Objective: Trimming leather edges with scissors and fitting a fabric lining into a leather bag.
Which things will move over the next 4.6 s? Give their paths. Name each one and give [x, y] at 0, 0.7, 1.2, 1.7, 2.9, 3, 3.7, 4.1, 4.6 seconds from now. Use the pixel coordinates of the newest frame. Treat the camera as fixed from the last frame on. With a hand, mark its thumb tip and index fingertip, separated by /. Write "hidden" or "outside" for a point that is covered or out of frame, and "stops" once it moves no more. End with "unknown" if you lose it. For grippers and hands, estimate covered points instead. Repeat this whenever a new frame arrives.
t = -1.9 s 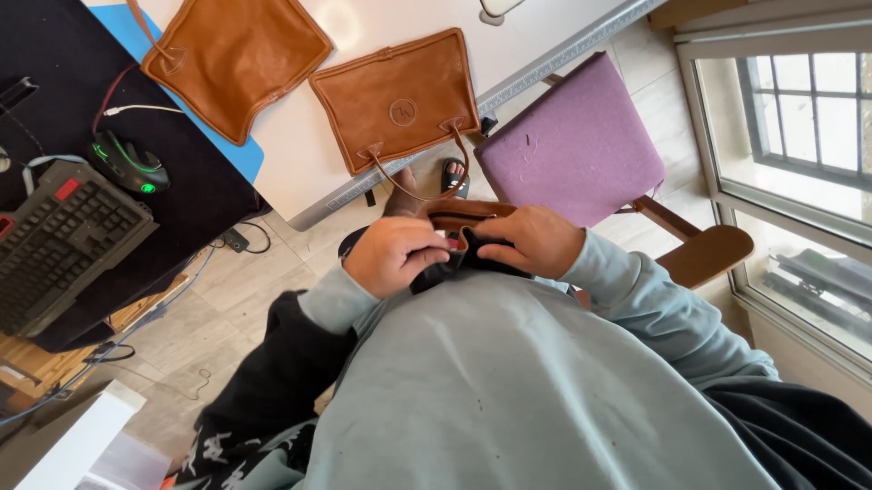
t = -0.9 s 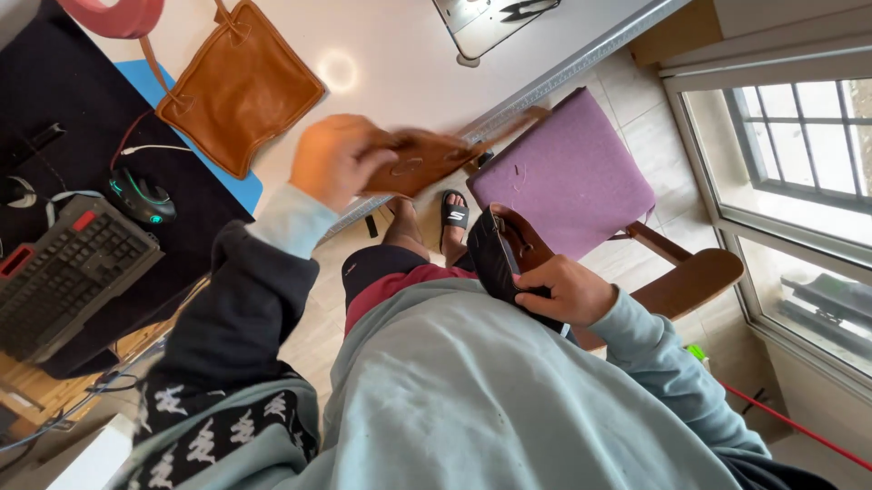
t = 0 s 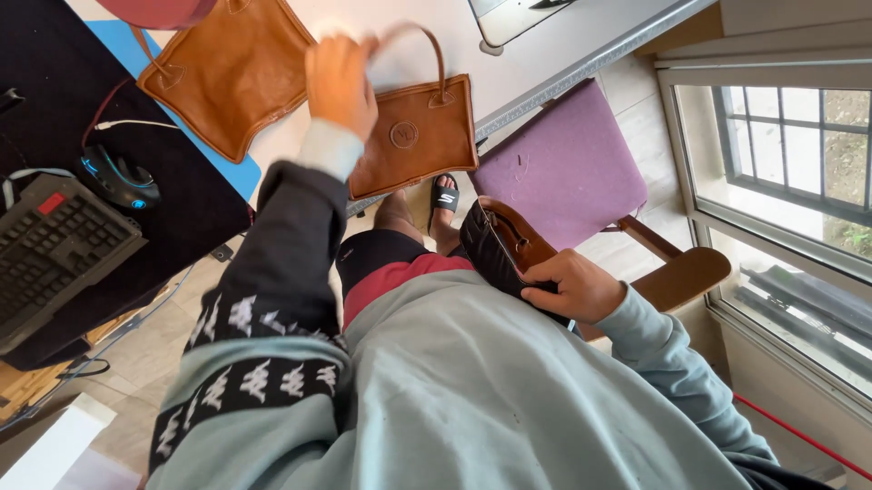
brown leather bag panel with round logo and handle: [406, 136] [408, 139] [409, 142] [409, 142] [434, 121] [412, 114] [438, 108] [386, 99] [386, 99]
black fabric lining with brown leather zipper strip: [504, 250] [501, 254] [527, 266] [501, 267] [552, 282] [546, 278] [522, 265] [489, 254] [414, 223]
left hand: [361, 78]/[367, 49] [363, 103]/[352, 74] [484, 276]/[475, 259] [421, 240]/[408, 250] [406, 100]/[391, 103] [371, 91]/[361, 101] [353, 98]/[344, 108] [414, 171]/[417, 135] [386, 204]/[382, 197]
right hand: [522, 289]/[541, 297] [514, 286]/[513, 289] [560, 292]/[551, 278] [600, 281]/[586, 268] [569, 297]/[580, 305] [563, 296]/[571, 302] [538, 277]/[528, 280] [505, 277]/[500, 282] [451, 218]/[444, 211]

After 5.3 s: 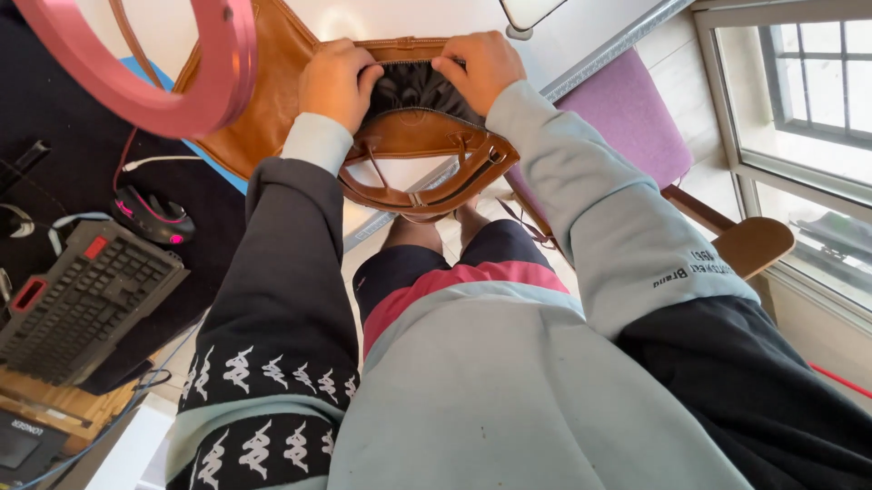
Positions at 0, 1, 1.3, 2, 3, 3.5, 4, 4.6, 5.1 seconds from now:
brown leather bag panel with round logo and handle: [413, 120] [413, 112] [414, 111] [413, 109] [413, 106] [427, 142] [543, 282] [700, 319] [664, 269]
black fabric lining with brown leather zipper strip: [413, 93] [415, 82] [415, 81] [413, 80] [414, 79] [437, 118] [558, 257] [657, 345] [627, 214]
left hand: [375, 66]/[372, 72] [385, 49]/[388, 44] [373, 51]/[386, 53] [375, 50]/[385, 50] [402, 52]/[401, 32] [419, 85]/[411, 92] [543, 225]/[539, 224] [641, 303]/[647, 299] [611, 305]/[611, 297]
right hand: [433, 58]/[446, 70] [431, 46]/[446, 54] [429, 47]/[445, 51] [430, 46]/[445, 49] [431, 44]/[431, 46] [432, 89]/[443, 83] [559, 237]/[562, 229] [691, 337]/[691, 332] [736, 66]/[770, 36]

